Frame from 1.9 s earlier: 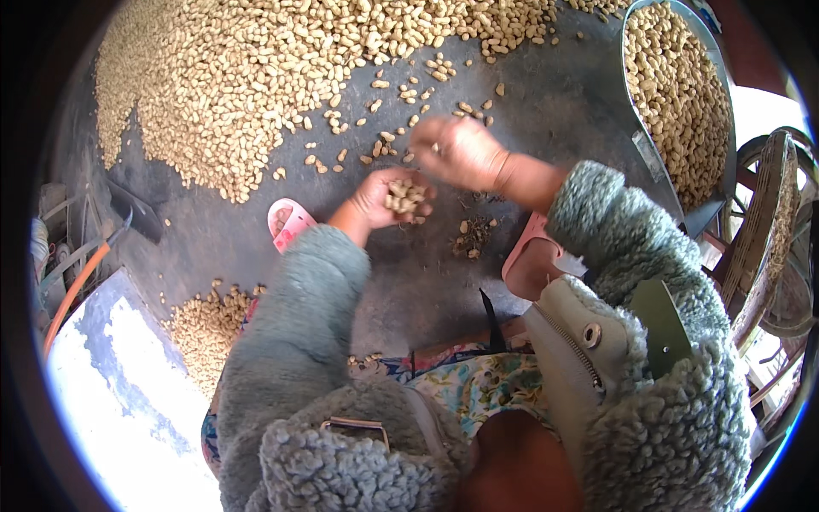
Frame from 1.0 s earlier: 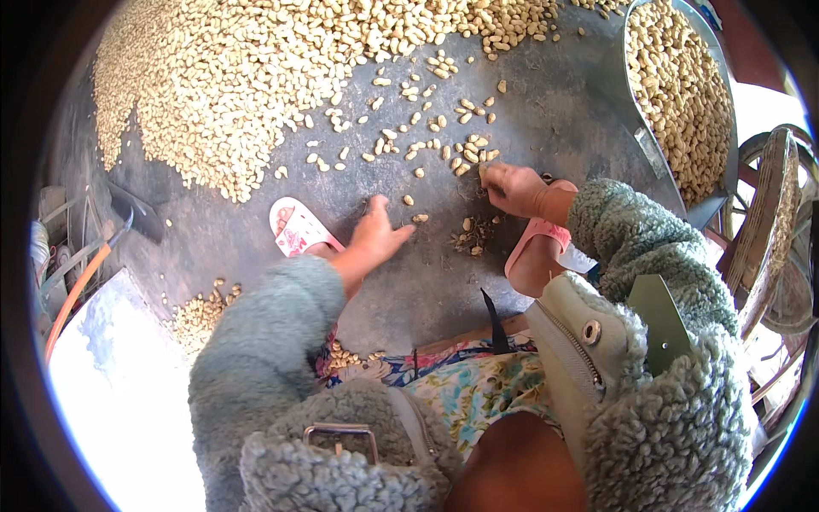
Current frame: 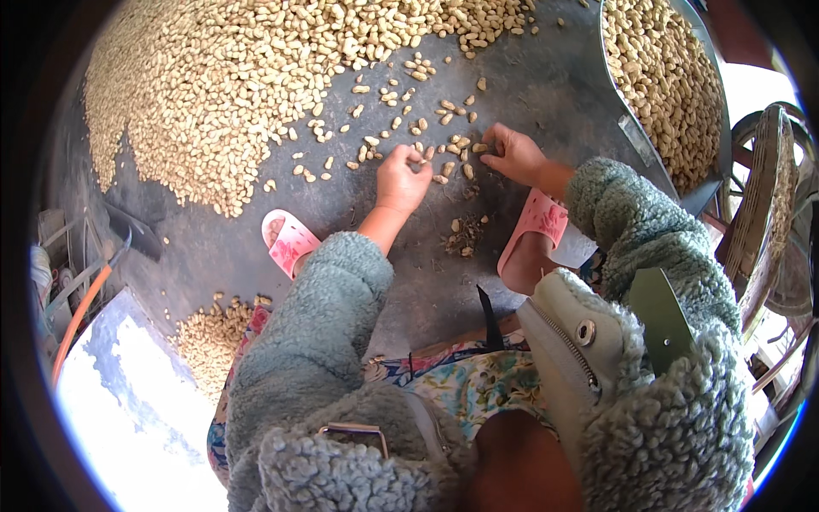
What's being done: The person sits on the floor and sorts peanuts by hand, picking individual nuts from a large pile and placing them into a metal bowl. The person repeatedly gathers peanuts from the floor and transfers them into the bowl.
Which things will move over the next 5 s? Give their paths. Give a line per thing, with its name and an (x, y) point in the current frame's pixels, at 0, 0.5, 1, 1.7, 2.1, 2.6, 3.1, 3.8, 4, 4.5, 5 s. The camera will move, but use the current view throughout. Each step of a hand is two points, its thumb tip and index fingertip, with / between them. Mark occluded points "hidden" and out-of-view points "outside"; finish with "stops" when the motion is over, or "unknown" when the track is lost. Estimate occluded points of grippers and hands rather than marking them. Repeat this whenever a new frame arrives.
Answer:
handful of peanuts: hidden (438, 207) (426, 200) (407, 191) (390, 197) hidden hidden hidden hidden hidden hidden
left hand: (426, 162)/(419, 160) (442, 181)/(458, 197) (399, 171)/(395, 166) (406, 157)/(422, 175) (397, 184)/(401, 197) (249, 275)/(246, 276) (270, 148)/(259, 115) (353, 189)/(346, 140) (344, 153)/(327, 117) (336, 97)/(329, 84) (325, 94)/(330, 96)
right hand: (483, 162)/(488, 153) (450, 201)/(449, 189) (450, 148)/(451, 153) (424, 157)/(421, 155) (421, 142)/(412, 137) (437, 122)/(425, 120) (369, 91)/(347, 78) (381, 142)/(360, 106) (371, 153)/(353, 116) (343, 95)/(347, 88) (380, 83)/(381, 71)

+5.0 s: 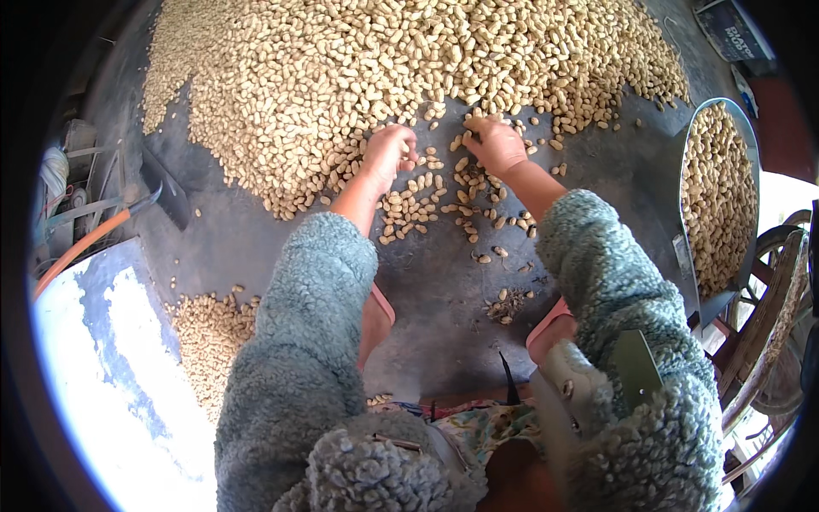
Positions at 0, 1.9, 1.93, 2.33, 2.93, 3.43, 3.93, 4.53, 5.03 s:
left hand: (415, 133)/(418, 137) (440, 131)/(433, 131) (435, 129)/(433, 133) (429, 117)/(427, 116) (438, 126)/(434, 133) (481, 144)/(476, 139) (472, 145)/(467, 149) (458, 119)/(452, 117) (468, 156)/(493, 179)
right hand: (468, 139)/(471, 127) (504, 124)/(510, 122) (503, 128)/(508, 125) (486, 118)/(490, 118) (515, 108)/(516, 108) (506, 124)/(508, 121) (509, 123)/(506, 121) (517, 138)/(515, 135) (508, 155)/(512, 152)

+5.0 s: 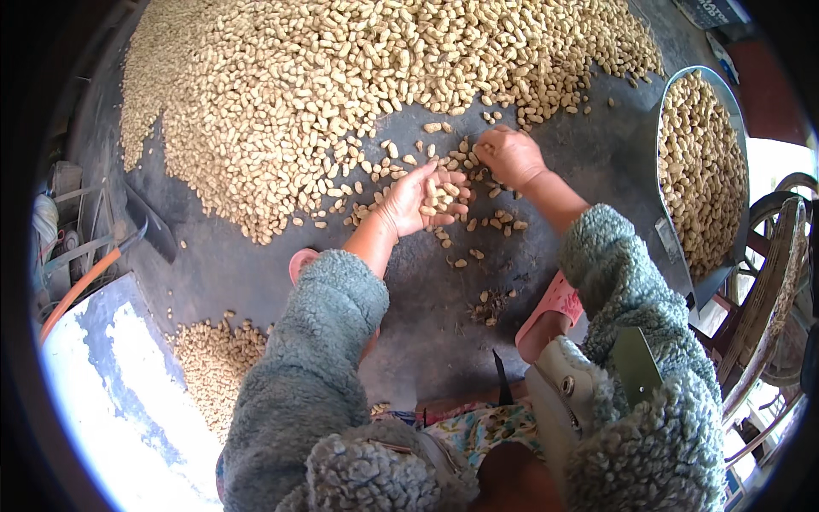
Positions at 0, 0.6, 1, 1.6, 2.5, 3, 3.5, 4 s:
handful of peanuts: (438, 197) (284, 305) hidden hidden hidden hidden hidden hidden
handful of peanuts: hidden hidden hidden hidden (351, 171) (407, 184) (405, 182) (396, 208)
left hand: (433, 158)/(463, 179) (302, 295)/(303, 306) (292, 298)/(288, 291) (374, 264)/(375, 267) (359, 156)/(356, 163) (419, 169)/(422, 172) (410, 164)/(416, 170) (399, 191)/(405, 196)
right hand: (477, 153)/(481, 148) (489, 146)/(491, 140) (525, 127)/(525, 131) (477, 141)/(477, 139) (444, 141)/(454, 139) (501, 141)/(501, 151) (487, 154)/(492, 165) (480, 152)/(479, 160)

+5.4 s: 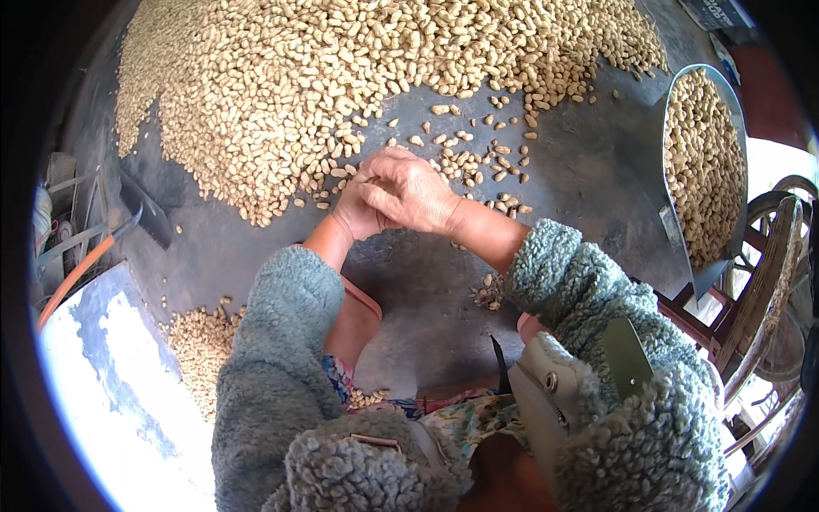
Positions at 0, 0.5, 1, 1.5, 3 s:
left hand: (380, 163)/(400, 173) (254, 335)/(247, 332) (375, 258)/(379, 249) (366, 202)/(363, 189) (339, 188)/(338, 190)
right hand: (367, 182)/(365, 174) (414, 176)/(408, 169) (390, 165)/(384, 159) (383, 156)/(380, 152) (344, 172)/(342, 166)

